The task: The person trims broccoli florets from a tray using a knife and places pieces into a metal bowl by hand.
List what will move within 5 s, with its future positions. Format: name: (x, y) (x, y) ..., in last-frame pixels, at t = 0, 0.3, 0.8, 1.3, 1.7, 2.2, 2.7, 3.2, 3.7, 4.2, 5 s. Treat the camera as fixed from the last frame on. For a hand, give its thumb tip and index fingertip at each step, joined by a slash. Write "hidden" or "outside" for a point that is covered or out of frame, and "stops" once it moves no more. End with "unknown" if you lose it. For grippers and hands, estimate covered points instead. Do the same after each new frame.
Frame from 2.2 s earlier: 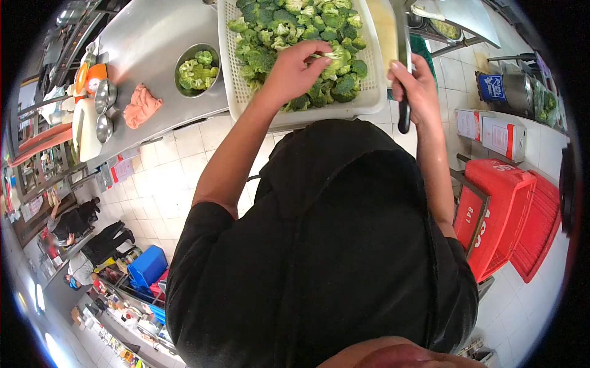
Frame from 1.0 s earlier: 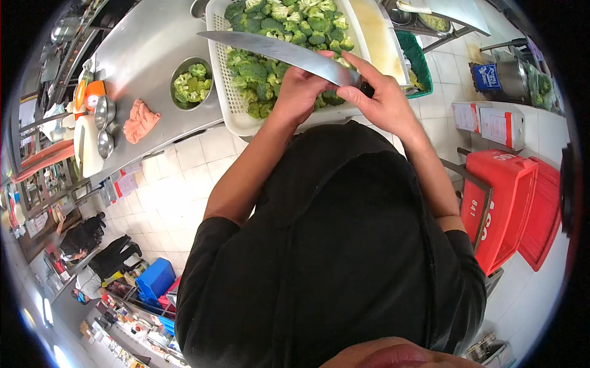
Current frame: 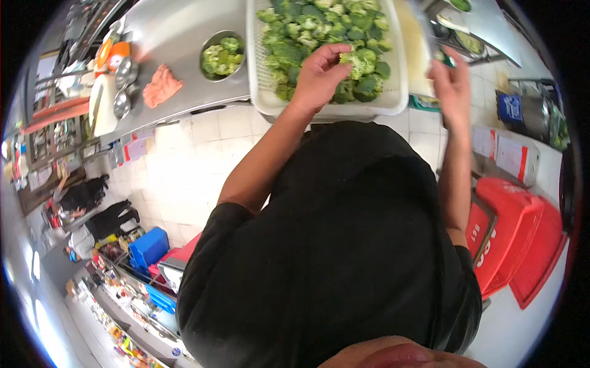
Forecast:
large knife with black handle: (430, 39) (481, 52) (483, 71) (468, 71) (451, 72) (405, 46) (341, 45) (341, 55) (344, 40) (470, 47) (473, 79)
broccoli floret: (356, 63) (264, 43) (235, 47) (233, 47) (233, 47) (233, 47) (233, 47) (233, 47) (233, 47) (233, 47) hidden
small broccoli floret: hidden hidden hidden (363, 59) (360, 52) (379, 60) (376, 63) (374, 65) (375, 72) (325, 55) (230, 39)
left hand: (350, 67)/(351, 51) (265, 48)/(257, 34) (243, 46)/(236, 34) (365, 65)/(364, 56) (368, 57)/(366, 48) (380, 66)/(382, 55) (374, 70)/(375, 61) (368, 78)/(377, 68) (373, 81)/(376, 74) (325, 59)/(321, 50) (336, 57)/(339, 46)
right hand: (433, 61)/(439, 54) (479, 68)/(478, 72) (478, 85)/(479, 84) (466, 90)/(467, 83) (448, 87)/(445, 75) (393, 65)/(393, 49) (383, 91)/(392, 58) (381, 102)/(387, 69) (376, 89)/(381, 73) (470, 63)/(473, 62) (470, 88)/(469, 85)

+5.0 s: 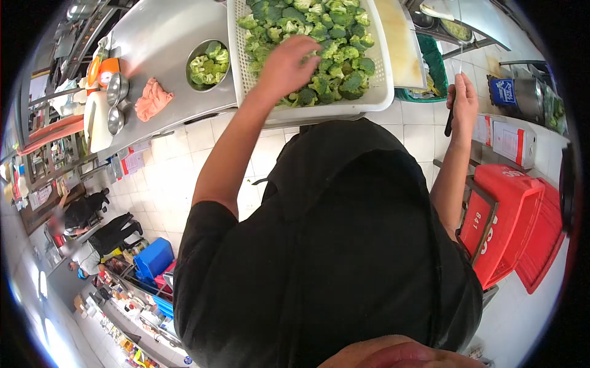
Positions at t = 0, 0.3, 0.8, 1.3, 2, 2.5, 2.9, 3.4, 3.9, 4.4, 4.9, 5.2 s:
large knife with black handle: (460, 66) (445, 59) (432, 62) (413, 52) (350, 42) (294, 32) (282, 49) (282, 52) (281, 51) (300, 52) (274, 33) (273, 18)
large broccoli floret: hidden hidden (349, 63) (343, 71) (325, 63) (318, 60) (325, 55) (327, 57) (325, 55) (314, 52) (322, 44) (325, 39)
left hand: (317, 58)/(318, 46) (342, 69)/(346, 66) (339, 75)/(346, 65) (330, 65)/(334, 57) (316, 60)/(326, 44) (310, 50)/(317, 37) (316, 54)/(323, 44) (319, 59)/(324, 45) (318, 61)/(321, 44) (307, 57)/(309, 45) (309, 54)/(311, 39) (309, 45)/(308, 32)
right hand: (457, 76)/(456, 73) (443, 75)/(444, 69) (433, 83)/(432, 75) (418, 67)/(410, 59) (325, 56)/(348, 36) (328, 69)/(346, 45) (314, 83)/(337, 51) (317, 86)/(340, 52) (318, 86)/(337, 53) (335, 86)/(353, 59) (311, 68)/(330, 39) (311, 59)/(329, 31)

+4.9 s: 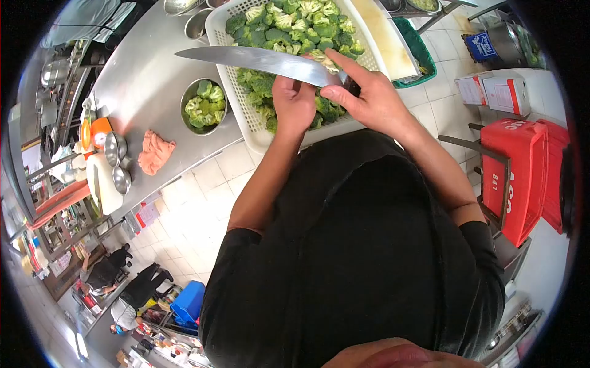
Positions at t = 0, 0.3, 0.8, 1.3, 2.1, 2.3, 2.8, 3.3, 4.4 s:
large knife with black handle: (275, 63) (270, 46) (271, 46) (273, 35) (440, 32) (440, 34) (274, 70) (291, 50) (406, 55)
large broccoli floret: (322, 62) (324, 57) (318, 51) (326, 56) (314, 63) (316, 65) (324, 65) (321, 82) (215, 98)
left hand: (311, 75)/(310, 59) (311, 67)/(306, 52) (314, 66)/(303, 43) (316, 63)/(309, 45) (298, 60)/(305, 47) (301, 58)/(309, 47) (305, 61)/(317, 55) (306, 70)/(312, 61) (256, 87)/(253, 78)
right hand: (325, 92)/(331, 56) (321, 82)/(328, 48) (331, 85)/(333, 47) (327, 74)/(329, 42) (441, 43)/(444, 42) (440, 46)/(442, 44) (328, 96)/(333, 53) (335, 81)/(330, 58) (414, 66)/(427, 54)

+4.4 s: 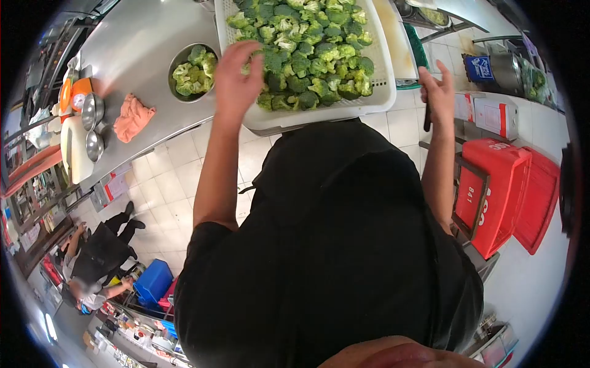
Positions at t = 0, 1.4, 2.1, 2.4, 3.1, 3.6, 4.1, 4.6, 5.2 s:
large knife with black handle: (415, 57) (335, 41) (318, 49) (354, 45) (456, 52) (444, 58) (356, 41) (353, 42) (378, 26)
broccoli floret: hidden (367, 61) (359, 70) (362, 82) (340, 63) hidden hidden hidden hidden
small broccoli floret: hidden hidden hidden hidden hidden (345, 60) (379, 58) (376, 57) (358, 59)
left hand: (260, 56)/(259, 46) (361, 65)/(362, 59) (354, 69)/(354, 62) (360, 77)/(361, 69) (345, 67)/(340, 62) (347, 63)/(342, 58) (376, 65)/(375, 56) (374, 68)/(372, 58) (369, 57)/(366, 52)
right hand: (421, 69)/(434, 62) (368, 86)/(377, 63) (354, 97)/(364, 74) (367, 84)/(374, 71) (454, 60)/(458, 57) (448, 75)/(439, 65) (400, 84)/(391, 59) (393, 85)/(388, 56) (396, 60)/(394, 47)

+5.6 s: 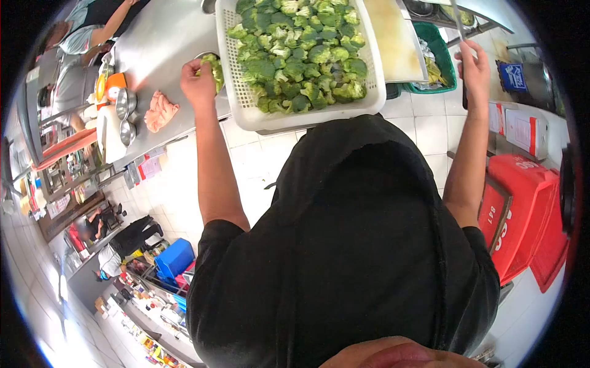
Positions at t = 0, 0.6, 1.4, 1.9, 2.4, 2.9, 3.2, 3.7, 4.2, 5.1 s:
large knife with black handle: (461, 32) (459, 46) (412, 43) (418, 53) (417, 51) (367, 44) (304, 64) (305, 62) (310, 42) (468, 41)
broccoli floret: hidden hidden hidden hidden (340, 69) (354, 75) (349, 71) (348, 67) (344, 73) (198, 88)
left hand: (207, 62)/(204, 62) (188, 70)/(182, 70) (328, 72)/(327, 69) (330, 76)/(328, 72) (337, 72)/(340, 62) (355, 77)/(354, 64) (344, 77)/(344, 68) (342, 79)/(348, 70) (349, 75)/(349, 69) (200, 86)/(197, 81)
right hand: (461, 44)/(461, 45) (459, 65)/(456, 62) (418, 67)/(415, 63) (421, 77)/(419, 72) (416, 76)/(412, 62) (362, 77)/(366, 46) (352, 98)/(355, 60) (349, 100)/(355, 60) (349, 79)/(356, 58) (467, 62)/(469, 58)

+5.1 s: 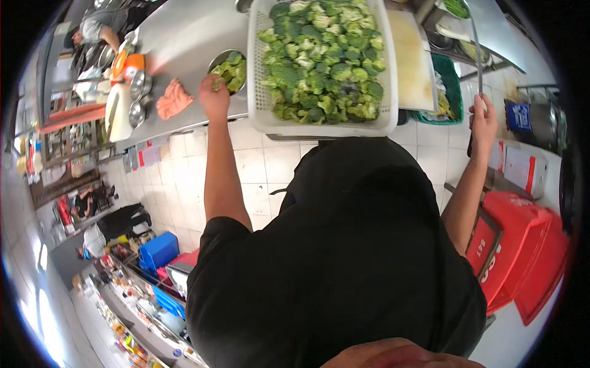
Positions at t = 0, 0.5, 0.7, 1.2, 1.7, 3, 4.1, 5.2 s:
large knife with black handle: (480, 78) (457, 73) (451, 81) (447, 85) (402, 71) (320, 58) (483, 63) (404, 63)
broccoli floret: hidden hidden hidden (353, 52) (369, 75) (362, 71) hidden hidden
left hand: (221, 81)/(219, 76) (352, 62)/(353, 59) (350, 67)/(350, 64) (351, 66)/(351, 53) (362, 76)/(366, 64) (356, 79)/(360, 73) (360, 49)/(358, 48) (384, 72)/(383, 69)
right hand: (477, 97)/(478, 95) (456, 97)/(460, 92) (450, 108)/(453, 102) (446, 113)/(449, 106) (416, 87)/(395, 85) (358, 100)/(370, 71) (482, 76)/(485, 78) (414, 77)/(403, 68)

